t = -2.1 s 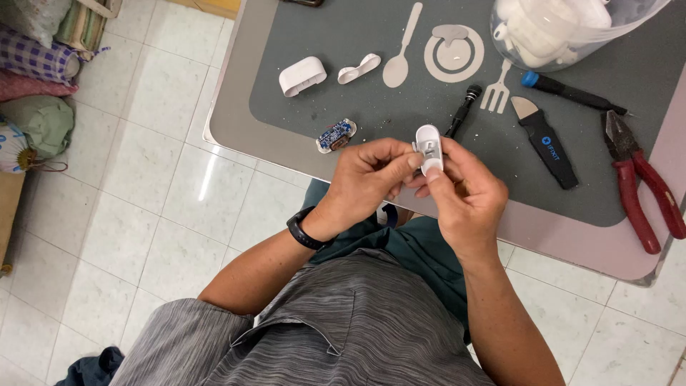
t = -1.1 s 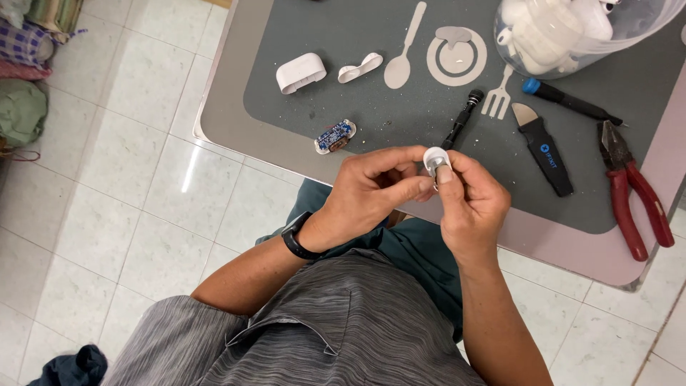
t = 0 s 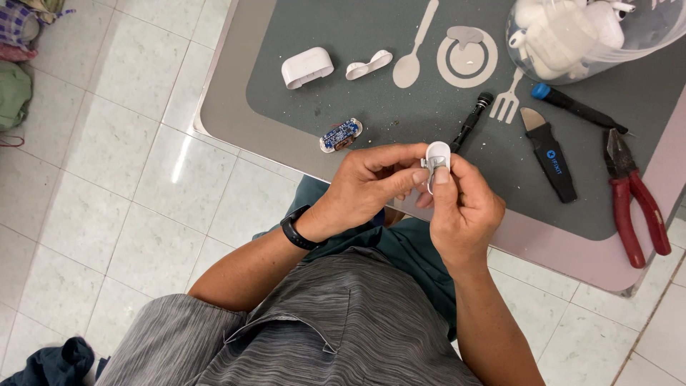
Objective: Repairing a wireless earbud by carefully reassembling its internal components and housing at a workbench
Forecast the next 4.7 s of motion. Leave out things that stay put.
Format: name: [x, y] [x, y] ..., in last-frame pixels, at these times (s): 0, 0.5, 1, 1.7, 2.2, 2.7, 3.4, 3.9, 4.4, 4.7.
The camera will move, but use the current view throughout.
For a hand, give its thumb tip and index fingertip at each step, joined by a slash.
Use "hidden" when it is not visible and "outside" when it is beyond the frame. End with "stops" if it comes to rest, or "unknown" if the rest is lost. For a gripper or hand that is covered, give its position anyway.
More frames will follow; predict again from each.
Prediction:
white earbud case lid with metal hinge: [437, 163] [447, 163] [461, 152] [467, 133] [466, 140] [461, 149] [466, 171] [462, 173] [450, 174] [445, 179]
white plastic lid liner: [369, 65] [373, 65] [424, 87] [463, 147] [456, 137] [454, 143] [463, 167] [459, 168] [449, 170] [444, 174]
left hand: [424, 175]/[430, 145] [369, 83]/[377, 58] [417, 102]/[426, 70] [457, 155]/[457, 170] [457, 145]/[449, 164] [452, 150]/[455, 160] [457, 156]/[465, 143] [448, 161]/[450, 160] [457, 163]/[459, 165] [446, 164]/[449, 165]
right hand: [445, 168]/[439, 159] [455, 170]/[444, 158] [467, 163]/[466, 135] [475, 153]/[479, 133] [474, 158]/[478, 130] [468, 163]/[471, 138] [459, 167]/[464, 145] [463, 167]/[456, 150] [471, 163]/[457, 148] [465, 170]/[455, 155]

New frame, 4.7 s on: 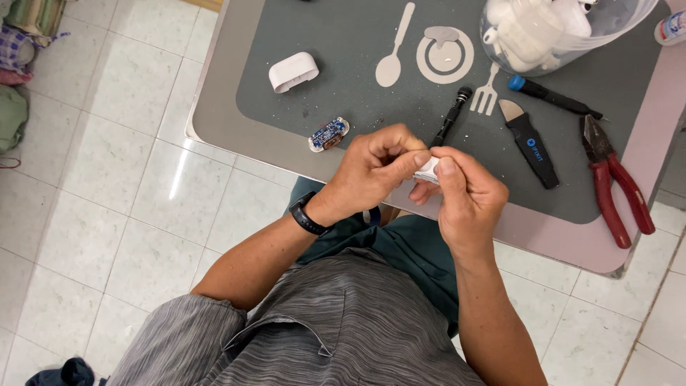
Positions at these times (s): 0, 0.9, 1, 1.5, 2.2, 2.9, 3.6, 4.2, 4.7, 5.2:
white earbud case lid with metal hinge: [429, 170] [435, 162] [432, 164] [430, 166] [438, 163] [424, 163] [425, 150] [411, 149] [431, 149] [429, 158]
white plastic lid liner: [429, 167] hidden hidden hidden [442, 161] [427, 160] [428, 148] [413, 147] hidden hidden
earbud case inner assembly with blue circuit board: [328, 134] [328, 134] [328, 134] [328, 134] [328, 134] [325, 132] [344, 124] [367, 142] [378, 141] [387, 145]
left hand: [428, 156]/[431, 156] [412, 142]/[432, 132] [416, 146]/[434, 136] [430, 162]/[437, 142] [283, 75]/[279, 54] [306, 136]/[315, 111] [343, 148]/[359, 118] [361, 145]/[358, 119] [369, 142]/[379, 119] [378, 147]/[385, 127]
right hand: [447, 161]/[438, 148] [464, 162]/[449, 141] [451, 160]/[445, 140] [444, 160]/[439, 147] [438, 158]/[425, 158] [424, 158]/[420, 153] [428, 143]/[419, 140] [414, 138]/[405, 135] [439, 145]/[434, 131] [457, 161]/[437, 149]

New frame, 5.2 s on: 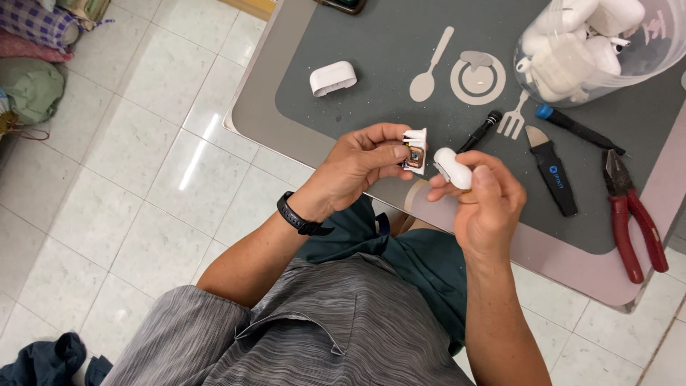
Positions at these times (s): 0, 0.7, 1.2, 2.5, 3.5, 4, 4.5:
white earbud case lid with metal hinge: [452, 168] [451, 158] [440, 166] [444, 149] [431, 151] [450, 159] [443, 156]
left hand: [406, 151]/[415, 134] [410, 154]/[411, 141] [410, 152]/[408, 143] [404, 146]/[407, 125] [412, 159]/[413, 118] stops
right hand: [480, 173]/[461, 160] [439, 175]/[456, 145] [429, 178]/[444, 155] [436, 168]/[439, 147] [437, 161]/[430, 165] [444, 170]/[449, 163] [440, 166]/[447, 157]

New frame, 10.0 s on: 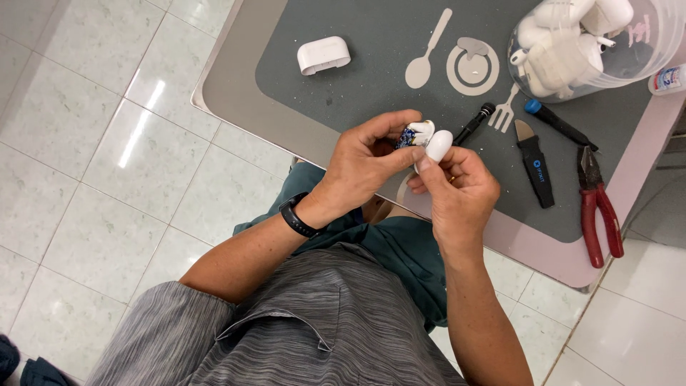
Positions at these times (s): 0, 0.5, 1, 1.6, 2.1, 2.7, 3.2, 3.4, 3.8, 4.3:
white earbud case lid with metal hinge: [436, 148] [431, 154] [430, 150] [431, 148] [427, 148] [425, 167] [445, 134] [425, 119] [427, 140] [424, 136]
earbud case inner assembly with blue circuit board: [416, 136] [413, 140] [413, 139] [413, 137] [409, 139] [426, 148] [465, 121] [447, 117] [446, 137] [446, 138]
left hand: [426, 152]/[419, 113] [418, 156]/[414, 119] [416, 150]/[415, 113] [415, 152]/[413, 116] [415, 155]/[411, 111] [425, 153]/[446, 126] [443, 99]/[453, 78] [446, 145]/[449, 113] [430, 138]/[435, 103] [430, 144]/[428, 105]
right hand: [422, 158]/[432, 153] [421, 162]/[429, 156] [420, 159]/[428, 152] [420, 156]/[429, 151] [415, 159]/[421, 151] [425, 163]/[437, 134] [472, 132]/[460, 135] [455, 127]/[446, 125] [441, 150]/[441, 141] [441, 151]/[441, 143]

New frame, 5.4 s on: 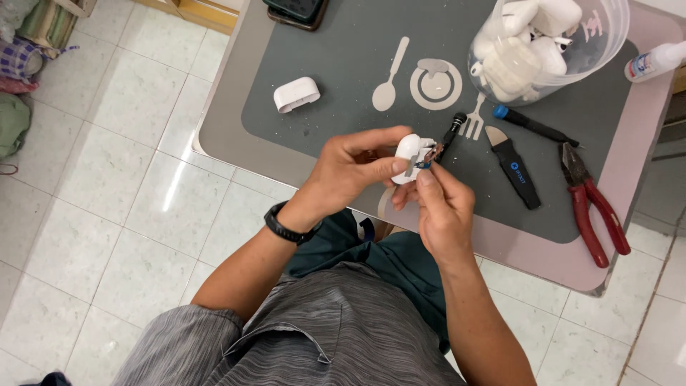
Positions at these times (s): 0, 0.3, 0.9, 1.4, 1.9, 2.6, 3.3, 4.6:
white earbud case lid with metal hinge: [406, 157] [389, 160] [372, 165] [378, 173] [374, 166] [375, 164] [377, 170] [263, 155]
earbud case inner assembly with blue circuit board: [427, 155] [411, 157] [385, 173] [391, 182] [380, 181] [391, 170] [393, 176] [278, 155]
white earbud case outer shell: [296, 94] [296, 94] [296, 94] [296, 94] [296, 94] [296, 94] [296, 94] [286, 108]
left hand: [408, 169]/[407, 130] [397, 176]/[390, 135] [379, 183]/[375, 137] [380, 183]/[384, 145] [375, 172]/[379, 140] [381, 178]/[374, 137] [386, 185]/[381, 147] [270, 162]/[260, 131]
right hand: [423, 174]/[407, 160] [413, 174]/[396, 181] [390, 166]/[397, 147] [404, 168]/[401, 171] [378, 170]/[383, 166] [394, 179]/[402, 151] [392, 189]/[400, 154] [295, 115]/[280, 103]

